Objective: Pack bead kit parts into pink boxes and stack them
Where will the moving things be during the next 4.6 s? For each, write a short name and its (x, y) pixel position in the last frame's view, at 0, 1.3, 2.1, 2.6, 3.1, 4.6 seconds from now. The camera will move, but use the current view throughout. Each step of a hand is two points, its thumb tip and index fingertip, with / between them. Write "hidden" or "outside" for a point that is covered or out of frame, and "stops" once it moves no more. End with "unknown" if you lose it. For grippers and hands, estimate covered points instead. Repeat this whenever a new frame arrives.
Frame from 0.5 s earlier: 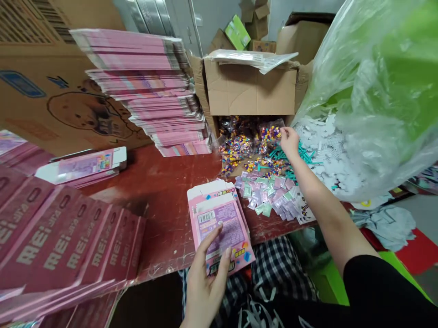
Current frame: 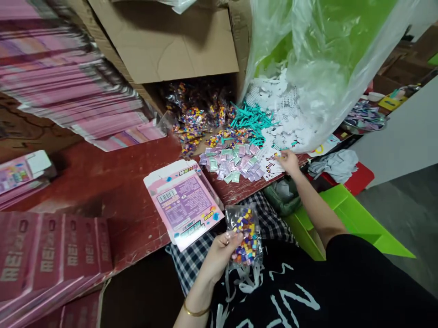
pink bead kit box: (186, 208) (186, 208) (186, 208) (186, 208) (181, 218) (210, 304)
bag of colorful beads: (244, 236) (242, 218) (250, 216) (245, 222) hidden hidden
white pattern card with pegboard: (273, 166) hidden (234, 199) (238, 202) (191, 178) hidden
teal plastic tool: hidden hidden (260, 130) (244, 198) (192, 177) hidden
left hand: (247, 237)/(246, 246) (243, 217)/(241, 215) (241, 208)/(238, 198) (239, 207)/(232, 197) (204, 222)/(162, 214) (193, 303)/(169, 289)

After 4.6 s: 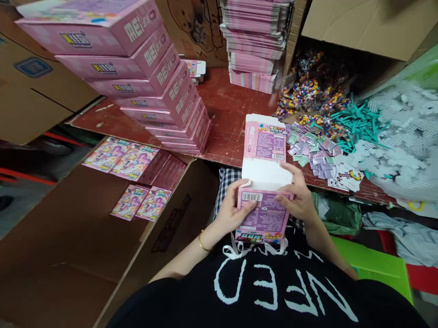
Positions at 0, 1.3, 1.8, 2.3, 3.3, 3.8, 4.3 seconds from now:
pink bead kit box: (262, 211) (218, 159) outside hidden hidden hidden outside
left hand: (252, 202)/(243, 183) (191, 162)/(187, 144) outside unknown
right hand: (275, 199)/(274, 194) (290, 174)/(287, 167) (275, 188)/(271, 187) (274, 191)/(270, 185) (155, 68)/(179, 16) (249, 152)/(250, 141) (264, 169)/(263, 162)

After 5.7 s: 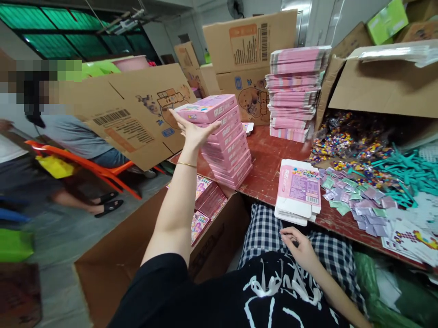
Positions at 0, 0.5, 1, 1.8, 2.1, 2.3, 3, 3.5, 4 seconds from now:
pink bead kit box: (207, 108) (207, 108) (207, 108) (207, 108) (207, 108) (207, 108) (258, 158) (256, 178) (254, 178)
left hand: (215, 125)/(163, 106) (223, 142)/(183, 128) (230, 156)/(194, 142) (234, 170)/(205, 158) (239, 179)/(211, 167) (223, 154)/(183, 141) (269, 190)/(237, 161) (261, 197)/(251, 185) (263, 186)/(262, 175)
right hand: (283, 235)/(280, 233) (287, 238)/(283, 236) (287, 239)/(284, 237) (286, 240)/(282, 237) (286, 242)/(283, 238) (284, 240)/(282, 239) (293, 225)/(289, 223) (274, 242)/(273, 243) (274, 245)/(273, 245)

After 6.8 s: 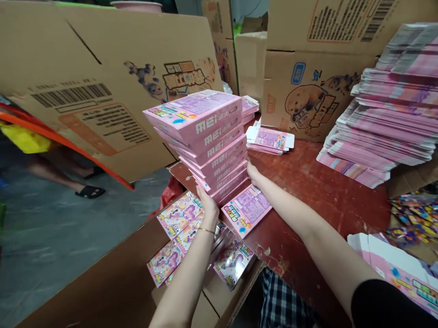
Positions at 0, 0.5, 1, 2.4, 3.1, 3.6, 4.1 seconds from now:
pink bead kit box: (246, 208) (246, 208) (246, 208) (246, 208) (246, 208) (256, 203) (266, 220)
stack of filled pink boxes: hidden hidden (214, 120) (214, 119) (224, 120) (232, 120) (232, 120)

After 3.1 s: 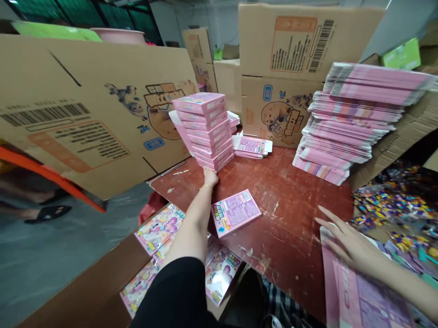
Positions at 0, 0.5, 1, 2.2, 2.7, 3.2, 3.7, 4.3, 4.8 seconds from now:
pink bead kit box: (235, 212) (239, 210) (249, 224) (287, 263) (282, 252) stops
pink bead kit box: (363, 292) (363, 292) (363, 292) outside outside outside outside outside outside
right hand: (325, 239)/(314, 220) outside outside outside outside outside outside unknown

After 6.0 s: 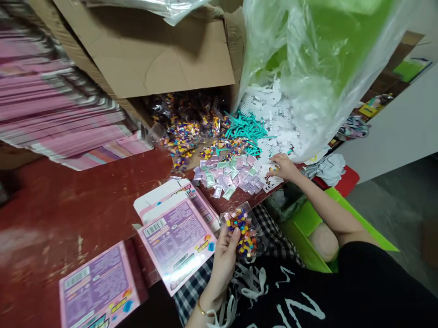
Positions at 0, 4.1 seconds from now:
pink bead kit box: (178, 244) (179, 259)
white pattern card with pegboard: (273, 173) (211, 209)
left hand: (240, 229)/(238, 217) (176, 248)/(146, 242)
right hand: (265, 180)/(267, 167) (211, 193)/(208, 195)

